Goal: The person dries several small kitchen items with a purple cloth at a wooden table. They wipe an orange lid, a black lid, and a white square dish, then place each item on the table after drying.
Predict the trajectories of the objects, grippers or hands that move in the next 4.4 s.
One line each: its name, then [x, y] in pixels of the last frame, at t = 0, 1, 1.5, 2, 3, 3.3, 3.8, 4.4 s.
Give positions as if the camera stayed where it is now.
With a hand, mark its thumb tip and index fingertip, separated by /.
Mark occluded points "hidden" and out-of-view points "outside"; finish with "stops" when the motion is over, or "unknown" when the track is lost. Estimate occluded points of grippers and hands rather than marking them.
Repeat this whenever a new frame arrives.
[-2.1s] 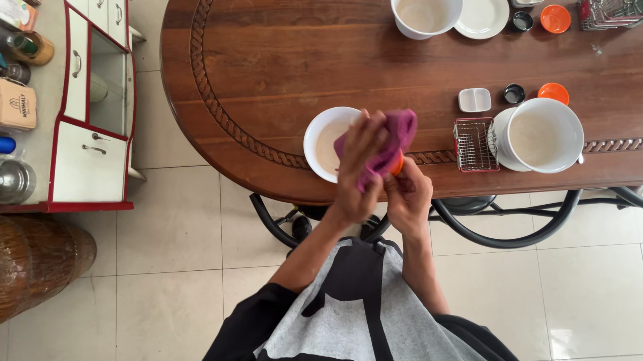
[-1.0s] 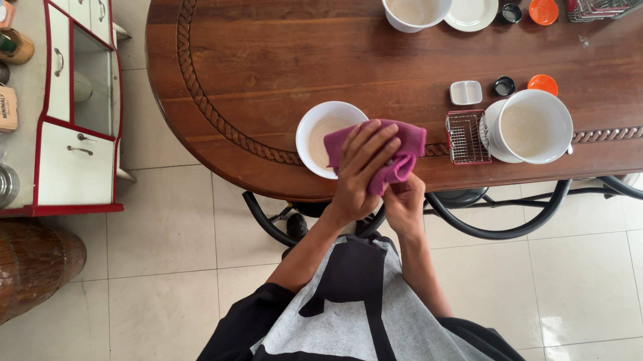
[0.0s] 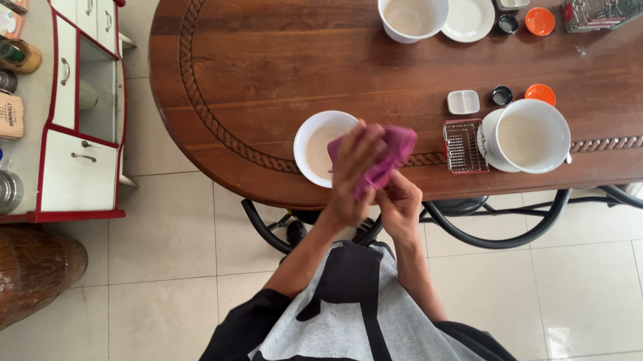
purple cloth: [383, 153] [376, 160] [380, 159] [380, 165] [373, 170] [369, 152] [373, 146] [351, 151]
small orange lid: hidden [379, 157] [373, 150] [363, 149] [358, 150] [368, 180] [363, 176] [372, 167]
left hand: [371, 179]/[381, 141] [361, 188]/[365, 152] [370, 186]/[373, 149] [381, 193]/[384, 155] [381, 199]/[385, 160] [362, 178]/[366, 131] [360, 166]/[374, 128] [350, 172]/[364, 165]
right hand: [373, 187]/[373, 169] [374, 179]/[377, 158] [372, 181]/[372, 164] [366, 188]/[366, 190] [368, 193]/[367, 195] [361, 194]/[361, 179] [360, 197]/[358, 184] [371, 191]/[373, 174]

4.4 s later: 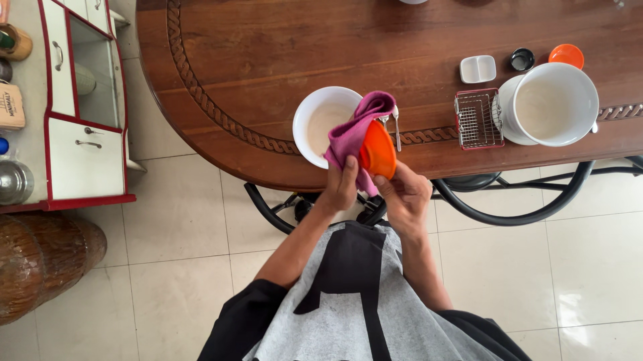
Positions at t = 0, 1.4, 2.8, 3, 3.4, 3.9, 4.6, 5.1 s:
purple cloth: [354, 132] [349, 132] [354, 150] [358, 151] [363, 143] [366, 138] [360, 130] [356, 143]
small orange lid: [377, 149] [371, 154] [378, 140] [382, 138] [373, 158] [371, 159] [369, 160] [369, 119]
left hand: [354, 156]/[368, 147] [341, 160]/[368, 155] [347, 169]/[364, 152] [354, 177]/[348, 139] [354, 177]/[352, 126] [364, 174]/[370, 126] [356, 171]/[357, 123] [359, 184]/[367, 140]
right hand: [376, 174]/[377, 156] [363, 181]/[381, 142] [364, 167]/[394, 115] [365, 161]/[393, 114] [362, 161]/[373, 121] [380, 160]/[354, 157] [378, 158]/[350, 149] [363, 165]/[356, 130]

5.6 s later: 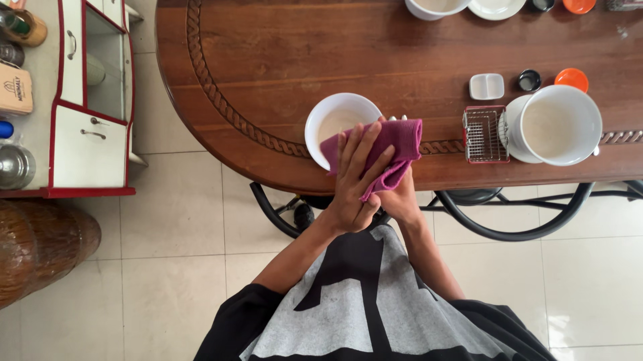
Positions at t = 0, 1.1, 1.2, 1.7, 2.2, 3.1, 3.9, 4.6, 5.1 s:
purple cloth: [381, 151] [376, 131] [385, 133] [361, 132] [376, 146] [357, 165] [360, 184] [376, 152] [368, 170]
small orange lid: hidden [373, 166] [381, 171] [376, 150] [370, 180] [353, 142] [378, 172] [394, 168] [383, 168]
left hand: [373, 196]/[390, 149] [366, 156]/[387, 117] [380, 168]/[397, 128] [374, 177]/[377, 151] [357, 172]/[354, 143] [331, 158]/[346, 130] [358, 183]/[362, 160] [376, 192]/[379, 165] [367, 196]/[373, 181]
right hand: [356, 181]/[386, 123] [380, 186]/[363, 172] [379, 177]/[363, 167] [375, 175]/[368, 160] [428, 158]/[394, 130] [356, 188]/[346, 178] [396, 173]/[383, 145] [403, 180]/[399, 144] [370, 191]/[393, 155]

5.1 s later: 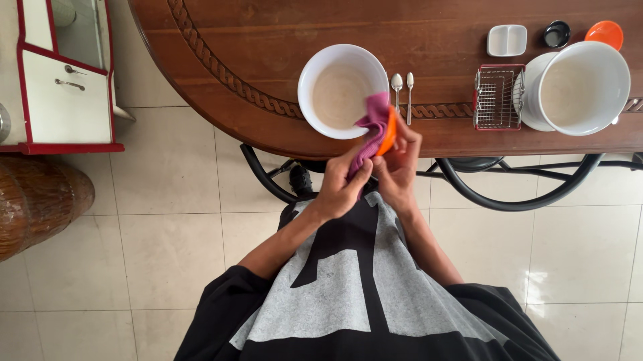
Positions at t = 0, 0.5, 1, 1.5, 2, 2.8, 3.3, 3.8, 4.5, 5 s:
purple cloth: [371, 133] [370, 148] [352, 146] [356, 157] [366, 152] [362, 142] [396, 132] [382, 145] [387, 145] [365, 155]
small orange lid: [388, 131] [393, 133] [368, 147] [376, 139] [392, 134] [388, 138] [383, 121] [411, 129] [399, 130] [385, 136]
left hand: [368, 161]/[376, 145] [368, 166]/[378, 151] [344, 147]/[358, 142] [358, 153]/[374, 145] [349, 156]/[376, 158] [356, 161]/[373, 147] [387, 173]/[398, 149] [377, 161]/[390, 139] [382, 164]/[383, 136] [369, 163]/[378, 168]
right hand: [372, 156]/[399, 117] [375, 163]/[403, 113] [356, 171]/[372, 133] [363, 169]/[385, 124] [370, 164]/[403, 114] [376, 171]/[400, 115] [394, 154]/[400, 121] [422, 146]/[410, 117] [401, 152]/[400, 113] [380, 156]/[391, 119]

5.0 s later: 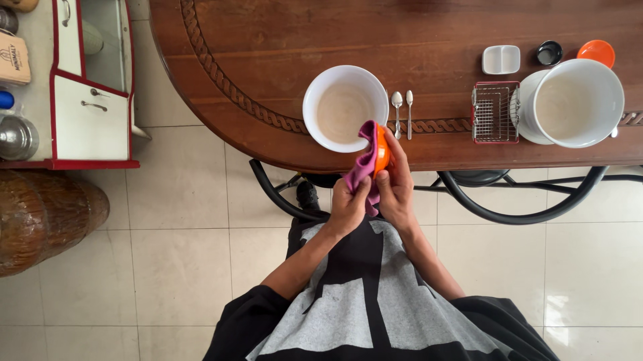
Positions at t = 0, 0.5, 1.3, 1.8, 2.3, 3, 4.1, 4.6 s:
purple cloth: [364, 167] [365, 170] [368, 159] [378, 148] [375, 146] [368, 146] [360, 139] [397, 148]
small orange lid: [382, 149] [391, 137] [398, 131] [415, 118] [405, 122] [397, 121] [389, 127] [407, 111]
left hand: [368, 175]/[377, 180] [360, 176]/[377, 172] [360, 165]/[380, 158] [376, 160]/[385, 173] [367, 150]/[386, 152] [364, 156]/[376, 169] [352, 152]/[366, 169] [389, 168]/[402, 145]
right hand: [377, 169]/[388, 133] [387, 155]/[397, 121] [395, 152]/[406, 117] [410, 140]/[427, 101] [398, 144]/[415, 108] [390, 141]/[407, 103] [381, 145]/[402, 111] [436, 135]/[413, 112]

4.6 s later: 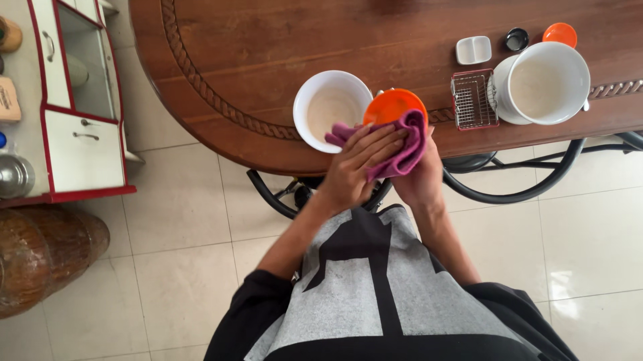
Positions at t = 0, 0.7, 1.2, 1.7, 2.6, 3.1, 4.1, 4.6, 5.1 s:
purple cloth: [390, 146] [362, 153] [359, 151] [372, 158] [350, 128] [366, 147] [364, 153] [347, 147] [344, 152]
small orange lid: [396, 110] [392, 131] [392, 139] [391, 131] [394, 131] [387, 127] [379, 124] [373, 132] [366, 141]
left hand: [384, 167]/[395, 143] [367, 163]/[381, 149] [364, 159]/[377, 147] [371, 164]/[384, 151] [363, 146]/[378, 129] [352, 131]/[372, 127] [357, 157]/[370, 142] [325, 123]/[346, 114] [327, 128]/[345, 122]
right hand: [426, 130]/[402, 111] [426, 130]/[391, 124] [421, 135]/[388, 125] [425, 130]/[396, 117] [417, 125]/[397, 113] [385, 139]/[393, 110] [403, 123]/[384, 106] [369, 150]/[374, 124] [360, 167]/[359, 144]

